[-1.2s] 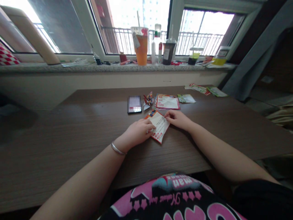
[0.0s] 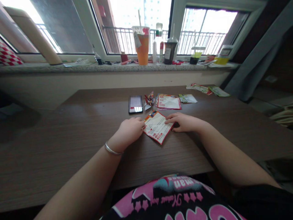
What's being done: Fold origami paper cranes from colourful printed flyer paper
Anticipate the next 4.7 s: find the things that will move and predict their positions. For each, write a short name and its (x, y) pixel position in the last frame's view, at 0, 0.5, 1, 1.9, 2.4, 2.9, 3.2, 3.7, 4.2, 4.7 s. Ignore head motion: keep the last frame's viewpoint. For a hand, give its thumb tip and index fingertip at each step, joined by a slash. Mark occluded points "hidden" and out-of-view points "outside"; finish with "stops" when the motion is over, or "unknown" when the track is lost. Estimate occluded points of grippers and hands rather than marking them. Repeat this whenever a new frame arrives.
colourful printed flyer sheet: (157, 127) (157, 125) (158, 124) (158, 120) (156, 121) (156, 122) (156, 122) (157, 120) stops
left hand: (143, 128)/(144, 128) (142, 127)/(141, 128) (142, 125)/(141, 127) (147, 125)/(139, 128) (148, 123)/(140, 122) (146, 125)/(142, 123) (143, 125)/(143, 124) (145, 120)/(145, 121) (148, 121)/(150, 123) (152, 129)/(154, 130)
right hand: (173, 129)/(164, 125) (173, 126)/(168, 126) (172, 124)/(169, 125) (169, 124)/(171, 125) (162, 124)/(170, 123) (165, 125)/(171, 123) (167, 123)/(171, 124) (168, 118)/(169, 119) (167, 122)/(166, 123) (166, 127)/(165, 129)

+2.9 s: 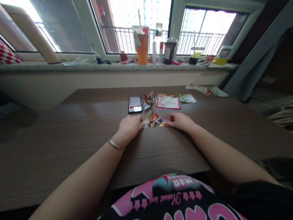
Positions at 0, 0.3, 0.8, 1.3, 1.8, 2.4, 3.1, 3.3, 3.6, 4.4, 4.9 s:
left hand: (145, 124)/(141, 122) (142, 124)/(142, 123) (145, 119)/(145, 120) (148, 121)/(150, 122) (152, 128)/(153, 129) (151, 131)/(151, 132) (151, 135)/(151, 134) (154, 134)/(151, 134) (154, 128)/(150, 130) (150, 127)/(147, 130) (150, 126)/(147, 129)
right hand: (164, 124)/(170, 123) (166, 122)/(171, 123) (167, 117)/(168, 119) (166, 121)/(165, 122) (165, 126)/(164, 128) (165, 127)/(164, 129) (163, 128)/(162, 129) (163, 128)/(162, 130) (162, 129)/(161, 130) (162, 129)/(159, 129) (162, 128)/(158, 129)

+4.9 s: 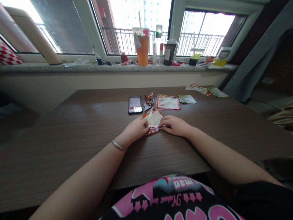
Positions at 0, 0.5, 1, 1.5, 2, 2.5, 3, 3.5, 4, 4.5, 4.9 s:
left hand: (150, 127)/(147, 130) (149, 127)/(146, 130) (147, 127)/(145, 129) (147, 127)/(146, 128) (149, 127)/(148, 129) (150, 126)/(149, 128) (152, 126)/(148, 128) (152, 126)/(149, 128) (153, 127)/(149, 128) (153, 127)/(152, 127) (155, 128)/(154, 129)
right hand: (162, 129)/(158, 129) (163, 127)/(159, 127) (163, 127)/(160, 127) (163, 129)/(160, 128) (161, 128)/(159, 128) (164, 128)/(163, 128) (164, 127)/(163, 128) (163, 127)/(163, 127) (163, 125)/(163, 125) stops

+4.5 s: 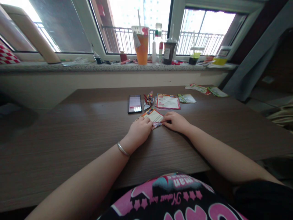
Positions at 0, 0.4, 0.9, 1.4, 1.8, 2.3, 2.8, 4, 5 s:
left hand: (153, 126)/(151, 127) (155, 128)/(153, 128) (154, 129)/(157, 127) (155, 130)/(157, 128) (156, 132)/(159, 127) (156, 133)/(159, 128) (156, 133)/(158, 129) (156, 132)/(158, 130) (157, 132)/(161, 127)
right hand: (162, 123)/(161, 123) (163, 124)/(162, 124) (163, 124)/(162, 124) (163, 124)/(162, 124) (163, 124)/(162, 124) (163, 127)/(160, 128) (163, 128)/(161, 128) (174, 122)/(173, 123) (162, 123)/(166, 118)

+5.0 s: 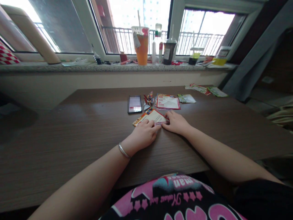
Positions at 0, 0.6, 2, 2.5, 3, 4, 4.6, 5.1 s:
left hand: (157, 132)/(161, 127) (157, 132)/(161, 128) (158, 131)/(162, 126) (156, 132)/(158, 128) (152, 134)/(156, 130) (144, 133)/(147, 137) (147, 130)/(147, 131) (153, 130)/(154, 127)
right hand: (162, 123)/(166, 118) (169, 120)/(168, 115) (163, 123)/(163, 123) (163, 123)/(162, 123) (163, 123)/(163, 122) (163, 123)/(163, 123) (167, 121)/(164, 121) (171, 118)/(167, 116)

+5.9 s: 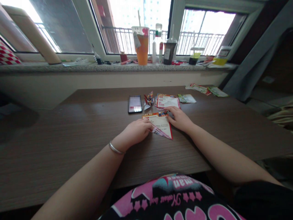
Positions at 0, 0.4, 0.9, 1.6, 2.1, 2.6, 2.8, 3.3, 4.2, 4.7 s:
left hand: (148, 129)/(153, 132) (151, 128)/(153, 129) (159, 133)/(158, 128) (153, 132)/(151, 132) (151, 130)/(153, 129) (151, 129)/(151, 128) (153, 130)/(154, 128) (156, 135)/(161, 125) (159, 139)/(162, 125) (157, 139)/(164, 129)
right hand: (168, 117)/(163, 110) (167, 121)/(165, 118) (166, 120)/(165, 120) (165, 122)/(160, 118) (166, 122)/(162, 122) (164, 125)/(162, 127) (164, 125)/(163, 126) (163, 123)/(163, 126) (164, 121)/(165, 120) (166, 120)/(167, 120)

